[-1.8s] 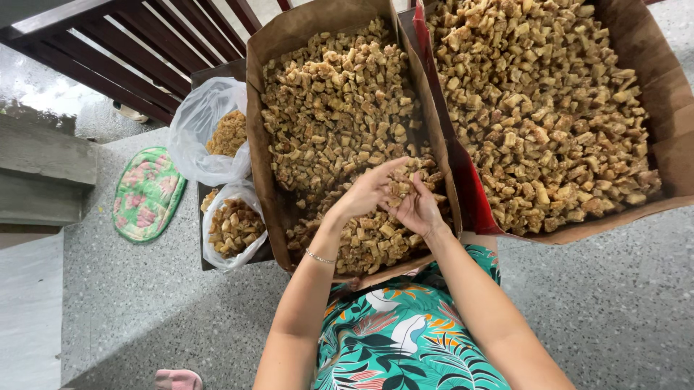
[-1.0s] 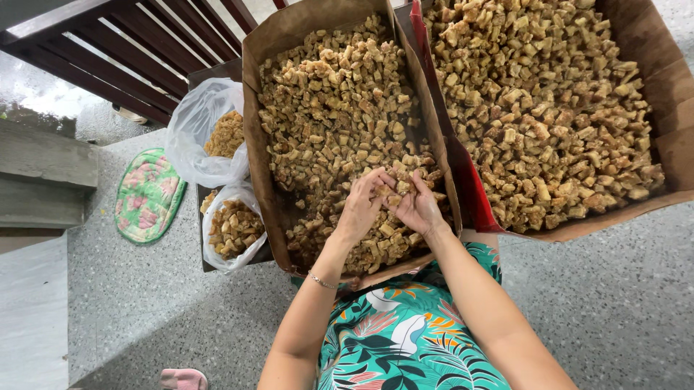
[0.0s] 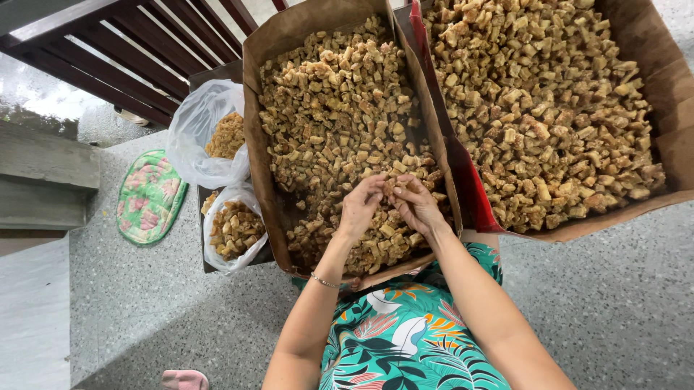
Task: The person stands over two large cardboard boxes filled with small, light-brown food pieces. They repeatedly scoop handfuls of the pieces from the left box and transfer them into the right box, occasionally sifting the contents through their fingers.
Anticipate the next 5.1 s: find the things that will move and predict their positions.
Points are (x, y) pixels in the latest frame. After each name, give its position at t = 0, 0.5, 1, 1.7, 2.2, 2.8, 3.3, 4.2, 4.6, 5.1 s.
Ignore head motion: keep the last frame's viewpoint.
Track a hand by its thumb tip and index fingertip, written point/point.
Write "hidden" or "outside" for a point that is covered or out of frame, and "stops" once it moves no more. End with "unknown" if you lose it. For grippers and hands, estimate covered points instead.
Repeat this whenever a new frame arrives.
handful of light-brown food pieces: (394, 191) (392, 193) (392, 195) (406, 194) (403, 197) (398, 191) (403, 196) (414, 194) stops
left hand: (381, 196)/(385, 177) (385, 194)/(385, 177) (380, 188)/(383, 182) (395, 197)/(403, 186) (391, 183)/(394, 180) (376, 179)/(382, 175) (389, 190)/(387, 175) (359, 203)/(362, 193) (395, 235)/(403, 219) (381, 201)/(378, 184)
right hand: (399, 188)/(400, 178) (399, 184)/(391, 180) (394, 188)/(389, 186) (424, 172)/(395, 177) (418, 172)/(394, 180) (404, 181)/(394, 178) (417, 175)/(400, 176) (426, 171)/(407, 164) (433, 165)/(413, 163) (428, 166)/(405, 163)

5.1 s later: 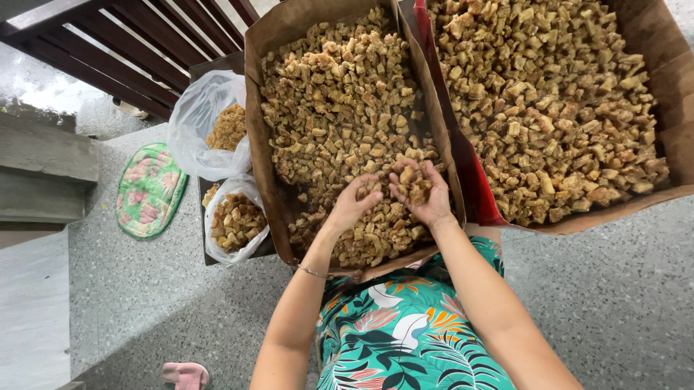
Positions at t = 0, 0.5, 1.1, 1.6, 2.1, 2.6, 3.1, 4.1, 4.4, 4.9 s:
handful of light-brown food pieces: hidden hidden hidden hidden hidden (382, 180) (383, 179) (413, 177) (453, 159) (430, 181)
left hand: (382, 195)/(379, 178) (379, 172)/(391, 169) (399, 184)/(396, 178) (400, 176)/(402, 170) (377, 178)/(379, 163) (374, 181)/(381, 169) (382, 187)/(381, 166) (391, 181)/(394, 166) (437, 219)/(443, 193) (383, 196)/(383, 176)
right hand: (430, 161)/(407, 157) (424, 163)/(402, 160) (424, 165)/(405, 159) (425, 164)/(404, 166) (430, 160)/(410, 159) (544, 74)/(575, 60) (397, 176)/(389, 167) (433, 160)/(412, 163) (475, 133)/(457, 134) (443, 159)/(431, 158)

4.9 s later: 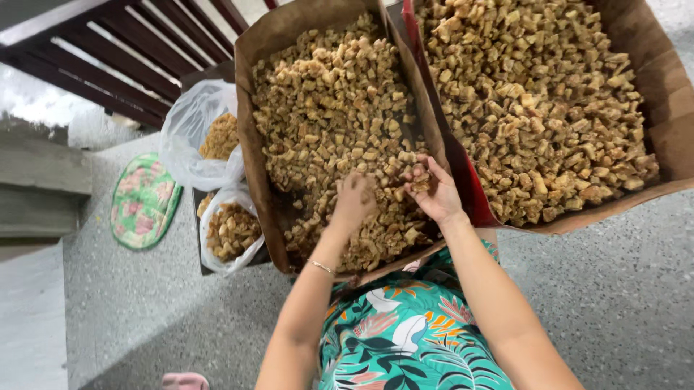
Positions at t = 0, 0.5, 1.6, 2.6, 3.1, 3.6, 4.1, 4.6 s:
handful of light-brown food pieces: (421, 182) (376, 191) (380, 190) (385, 195) (386, 194) (392, 189) (397, 189) (408, 184)
left hand: (375, 199)/(374, 179) (353, 167)/(376, 178) (364, 181)/(370, 166) (380, 187)/(379, 176) (365, 179)/(372, 176) (373, 179)/(387, 169) (397, 193)/(394, 163) (365, 191)/(358, 169)
right hand: (432, 160)/(421, 159) (399, 172)/(378, 175) (395, 178)/(383, 172) (389, 182)/(379, 182) (391, 180)/(375, 175) (412, 166)/(392, 171) (406, 168)/(383, 174) (433, 162)/(408, 158)

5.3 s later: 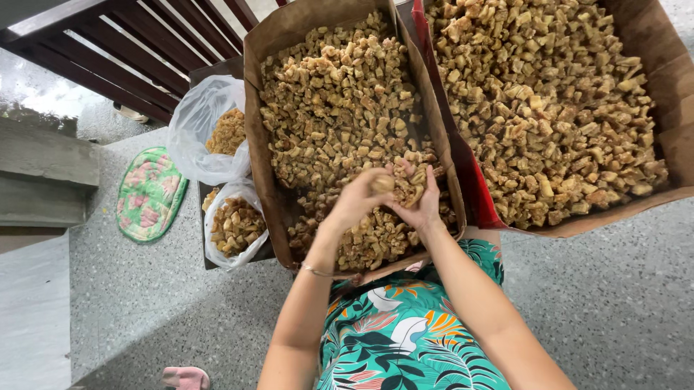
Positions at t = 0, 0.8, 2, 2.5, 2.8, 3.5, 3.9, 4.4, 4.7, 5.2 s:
handful of light-brown food pieces: (406, 187) (410, 189) (400, 191) (398, 190) (404, 187) (513, 103) hidden hidden hidden hidden
left hand: (393, 196)/(391, 172) (386, 195)/(409, 160) (391, 188)/(391, 168) (383, 176)/(384, 166) (391, 189)/(394, 168) (365, 236)/(349, 199) (366, 237)/(362, 212) (391, 237)/(379, 206) (375, 236)/(366, 206) (400, 180)/(400, 164)
right hand: (431, 167)/(402, 159) (428, 164)/(402, 166) (409, 173)/(393, 174) (407, 172)/(389, 175) (420, 172)/(398, 166) (537, 67)/(534, 71) (428, 142)/(417, 140) (418, 169)/(405, 166) (417, 170)/(404, 166) (422, 167)/(393, 168)

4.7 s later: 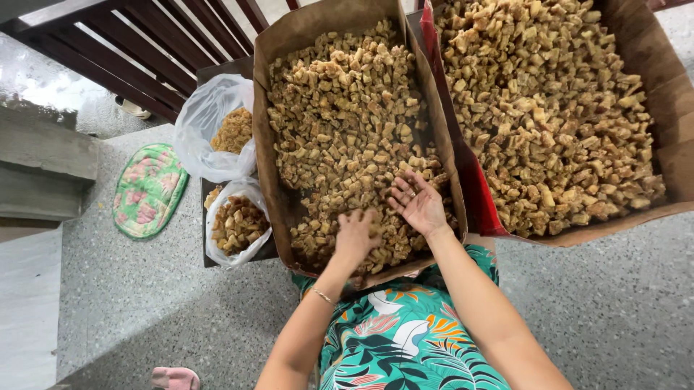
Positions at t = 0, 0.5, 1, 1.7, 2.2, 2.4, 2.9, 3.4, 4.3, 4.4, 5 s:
left hand: (377, 241)/(370, 210) (407, 186)/(406, 170) (389, 183)/(399, 160) (390, 198)/(395, 183) (380, 183)/(385, 172) (388, 190)/(391, 177) (382, 189)/(387, 177) (389, 187)/(393, 183) (408, 195)/(420, 171) (381, 181)/(388, 157) (375, 202)/(372, 188)
right hand: (422, 177)/(409, 173) (428, 174)/(399, 174) (431, 172)/(402, 170) (430, 174)/(402, 167) (428, 174)/(401, 167) (427, 173)/(401, 168) (428, 174)/(402, 167) (407, 184)/(398, 176) (433, 175)/(415, 171) stops

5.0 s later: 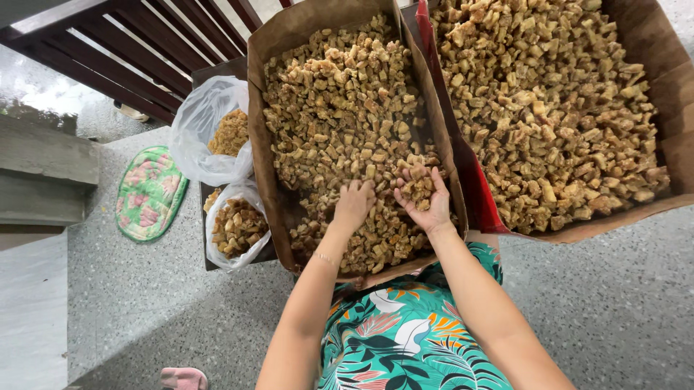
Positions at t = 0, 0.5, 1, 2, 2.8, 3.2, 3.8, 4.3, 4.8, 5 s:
handful of light-brown food pieces: (418, 188) (413, 191) (410, 188) (538, 131) hidden hidden hidden hidden hidden hidden
handful of light-brown food pieces: hidden hidden hidden hidden hidden (397, 194) (406, 193) (412, 192) (408, 197) (407, 197)
left hand: (374, 198)/(370, 184) (407, 177)/(412, 172) (395, 170)/(401, 153) (445, 193)/(436, 145) (369, 213)/(365, 194) (379, 207)/(398, 166) (366, 197)/(365, 168) (357, 194)/(359, 189) (407, 175)/(411, 170) (406, 171)/(412, 167)
right hand: (436, 168)/(419, 165) (433, 167)/(402, 167) (432, 168)/(405, 163) (562, 98)/(569, 86) (420, 166)/(410, 160) (423, 172)/(394, 172) (426, 171)/(403, 166) (426, 171)/(406, 169) stops

